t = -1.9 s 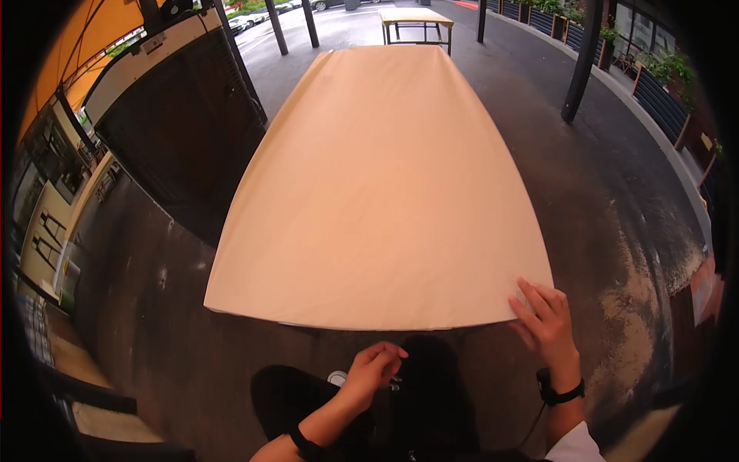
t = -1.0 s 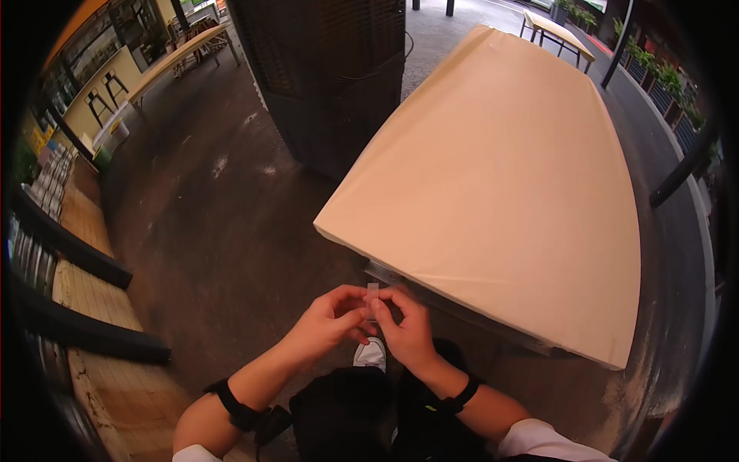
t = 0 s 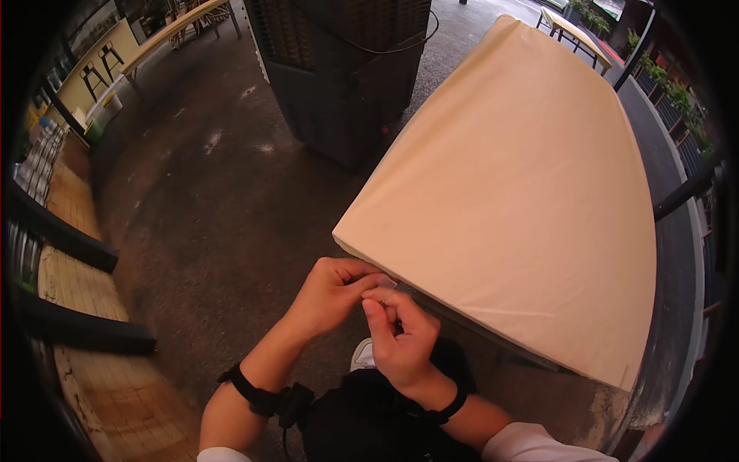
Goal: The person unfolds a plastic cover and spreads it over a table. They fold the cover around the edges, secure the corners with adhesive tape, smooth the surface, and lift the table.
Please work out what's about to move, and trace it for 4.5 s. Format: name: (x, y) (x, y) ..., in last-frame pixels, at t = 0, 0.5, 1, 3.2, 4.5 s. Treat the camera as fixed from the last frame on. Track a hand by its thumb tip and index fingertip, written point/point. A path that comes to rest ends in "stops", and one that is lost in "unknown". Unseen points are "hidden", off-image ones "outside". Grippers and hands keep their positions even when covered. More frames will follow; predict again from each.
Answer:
clear plastic tablecloth clip: (387, 284) (396, 268) (373, 284) hidden hidden
left hand: (380, 278)/(388, 280) (380, 275)/(396, 270) (388, 265)/(393, 269) (601, 76)/(591, 61) (593, 70)/(596, 78)
right hand: (367, 300)/(369, 296) (373, 291)/(372, 277) (401, 380)/(394, 354) (667, 145)/(666, 147) (509, 13)/(499, 8)

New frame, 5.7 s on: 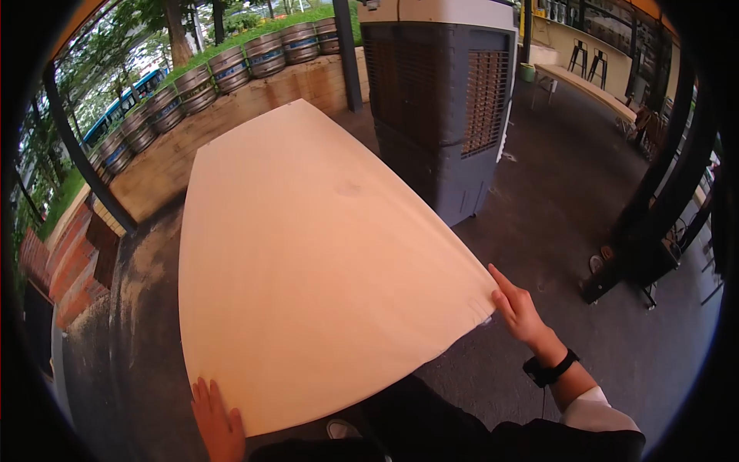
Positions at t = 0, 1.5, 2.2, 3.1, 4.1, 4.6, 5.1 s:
clear plastic tablecloth clip: (349, 188) (349, 188) (349, 188) (355, 186) (283, 456) (267, 449) (257, 436)
left hand: (232, 411)/(210, 384) (274, 428)/(258, 410) (242, 459)/(245, 447) (220, 423)/(229, 397) (229, 422)/(247, 404) (264, 450)/(269, 446) (256, 437)/(258, 432)
right hand: (493, 293)/(490, 269) (502, 303)/(505, 308) (526, 272)/(523, 281) (359, 198)/(355, 188) (292, 453)/(289, 451) (274, 451)/(265, 441) (260, 449)/(258, 447)

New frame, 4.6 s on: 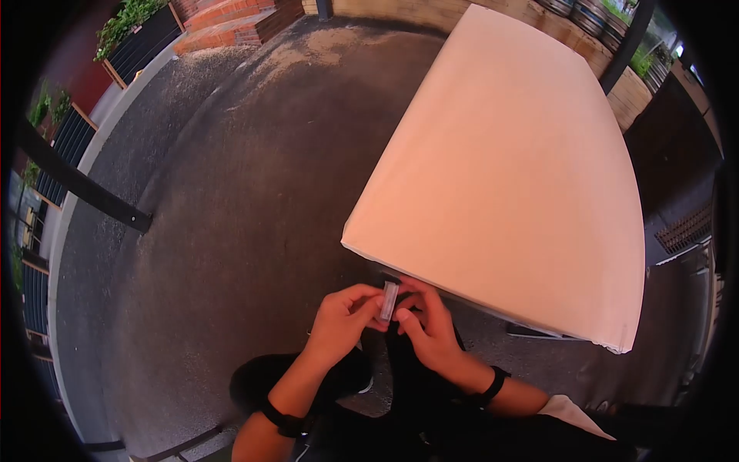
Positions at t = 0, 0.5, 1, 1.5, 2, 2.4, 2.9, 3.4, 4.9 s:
table with beige plastic cover: (517, 150) (517, 150) (517, 150) (517, 150) (517, 150) (517, 150) (517, 150) (517, 150) (499, 128)
clear plastic tablecloth clip: (388, 301) (386, 277) (392, 269) (393, 272) (400, 253) hidden hidden hidden hidden
left hand: (382, 300)/(388, 298) (377, 276)/(384, 272) (384, 264)/(394, 263) (386, 263)/(398, 255) (406, 243)/(406, 233) (382, 230)/(402, 228) (360, 240)/(387, 256) (351, 248)/(380, 258) (296, 234)/(326, 234)
right hand: (400, 311)/(399, 292) (379, 296)/(377, 291) (382, 286)/(381, 277) (399, 292)/(395, 274) (474, 356)/(469, 347) (494, 363)/(489, 357) (575, 403)/(578, 399) (650, 303)/(646, 307) (624, 283)/(608, 303)

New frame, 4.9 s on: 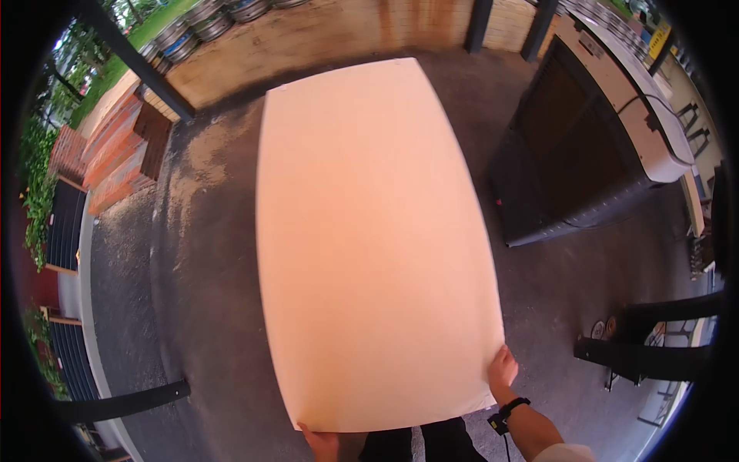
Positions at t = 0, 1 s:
table with beige plastic cover: (372, 231) (357, 245)
left hand: (297, 421)/(306, 406) outside
right hand: (504, 345)/(501, 350) (476, 340)/(480, 338)

